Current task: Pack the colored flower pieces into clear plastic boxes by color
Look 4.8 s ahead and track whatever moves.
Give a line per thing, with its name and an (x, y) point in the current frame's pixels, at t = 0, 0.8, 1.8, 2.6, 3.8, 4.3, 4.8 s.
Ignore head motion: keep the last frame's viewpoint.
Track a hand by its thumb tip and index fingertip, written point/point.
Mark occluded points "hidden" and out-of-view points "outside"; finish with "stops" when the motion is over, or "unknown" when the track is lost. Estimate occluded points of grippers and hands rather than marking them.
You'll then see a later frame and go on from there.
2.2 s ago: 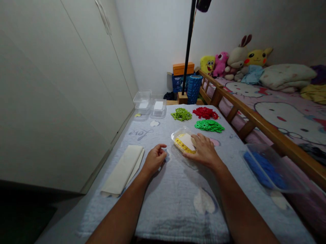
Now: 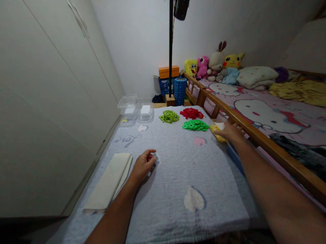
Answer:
pile of green flower pieces: (196, 125) (196, 125) (196, 125) (191, 125) (189, 136) (188, 138) (187, 140)
right hand: (212, 130)/(225, 124) (216, 127)/(214, 123) (208, 126)/(209, 122) (189, 124)/(194, 121) (176, 136)/(178, 132) (190, 131)/(192, 130) unknown

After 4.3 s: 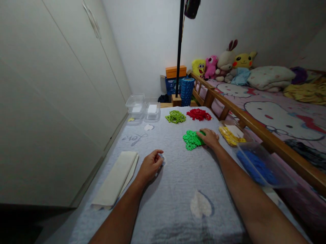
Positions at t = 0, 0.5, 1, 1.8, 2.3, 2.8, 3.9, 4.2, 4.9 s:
clear hinged plastic box: (135, 101) (135, 101) (135, 101) (135, 101) (136, 101) (137, 101) (157, 139) (172, 144) (170, 142)
left hand: (164, 158)/(164, 154) (164, 158)/(165, 155) (163, 159)/(165, 155) (155, 131)/(156, 128) (143, 112)/(139, 107) (141, 106)/(138, 105) (161, 149)/(159, 146) (179, 171)/(174, 156) (172, 157)/(172, 149)

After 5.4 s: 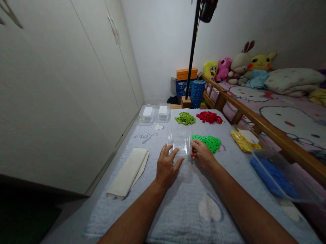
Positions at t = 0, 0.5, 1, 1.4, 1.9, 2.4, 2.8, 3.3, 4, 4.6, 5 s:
pile of green flower pieces: (208, 144) (208, 144) (208, 144) (208, 144) (208, 144) (208, 144) (208, 144) (208, 144) (208, 146) (209, 151) (209, 152)
left hand: (181, 158)/(179, 150) (183, 160)/(177, 150) (184, 159)/(177, 148) (184, 157)/(175, 149) (164, 147)/(164, 146) unknown
right hand: (189, 141)/(191, 145) (186, 149)/(189, 148) (185, 150)/(189, 147) (186, 150)/(190, 146) (188, 149)/(190, 145) (189, 149)/(191, 142) (190, 149)/(192, 142) (195, 144)/(195, 141) (192, 145)/(190, 139) (209, 139)/(210, 135) (209, 143)/(204, 139)

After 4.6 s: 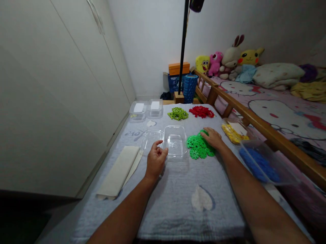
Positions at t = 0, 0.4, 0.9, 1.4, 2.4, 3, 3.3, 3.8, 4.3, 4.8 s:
green flower piece: hidden hidden (205, 144) (184, 143) (178, 151) (178, 151) (178, 151) (178, 151) (178, 151) hidden
green flower piece: hidden hidden hidden hidden hidden (195, 148) (190, 140) (170, 150) (170, 150) hidden
green flower piece: hidden hidden hidden hidden hidden hidden hidden hidden (189, 144) (171, 148)
right hand: (201, 133)/(202, 129) (201, 138)/(197, 134) (203, 145)/(204, 143) (188, 141)/(189, 143) (196, 147)/(195, 145) (196, 147)/(197, 147) (193, 139)/(194, 139) (189, 140)/(186, 138) (188, 145)/(184, 141) (175, 151)/(173, 152)

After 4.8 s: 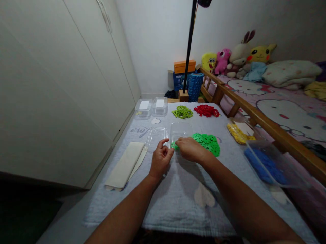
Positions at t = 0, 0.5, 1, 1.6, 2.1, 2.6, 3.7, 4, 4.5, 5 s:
green flower piece: hidden hidden (198, 139) (184, 147) hidden hidden hidden hidden hidden hidden
green flower piece: hidden hidden hidden hidden hidden hidden (197, 151) (198, 148) (179, 148) hidden
right hand: (179, 148)/(177, 150) (199, 134)/(195, 133) (197, 140)/(196, 138) (187, 141)/(185, 142) (197, 157)/(195, 151) (201, 149)/(202, 150) (197, 153)/(194, 149) (199, 147)/(200, 148) (185, 145)/(183, 144) (205, 149)/(206, 150)

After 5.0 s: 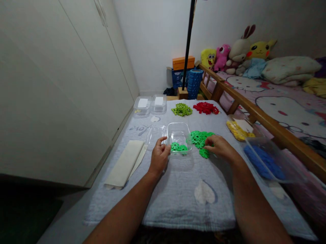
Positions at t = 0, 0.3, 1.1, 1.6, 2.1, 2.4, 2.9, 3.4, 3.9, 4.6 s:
green flower piece: (204, 153) (203, 152) (202, 150) (192, 138) hidden hidden hidden hidden hidden hidden
green flower piece: hidden hidden hidden hidden hidden (201, 150) (202, 148) (184, 145) (182, 147) hidden
green flower piece: hidden hidden hidden hidden hidden hidden hidden hidden (199, 139) (192, 137)
left hand: (171, 145)/(168, 139) (171, 145)/(168, 139) (173, 147)/(168, 147) (175, 151)/(170, 149) (173, 147)/(168, 147) (172, 146)/(167, 146) (170, 145)/(166, 143) stops
right hand: (205, 147)/(205, 148) (204, 154)/(205, 152) (204, 150)/(205, 149) (197, 139)/(195, 139) (198, 138)/(195, 137) (201, 148)/(201, 147) (200, 148)/(202, 148) (191, 141)/(190, 141) (197, 138)/(197, 134) (196, 136)/(197, 135)

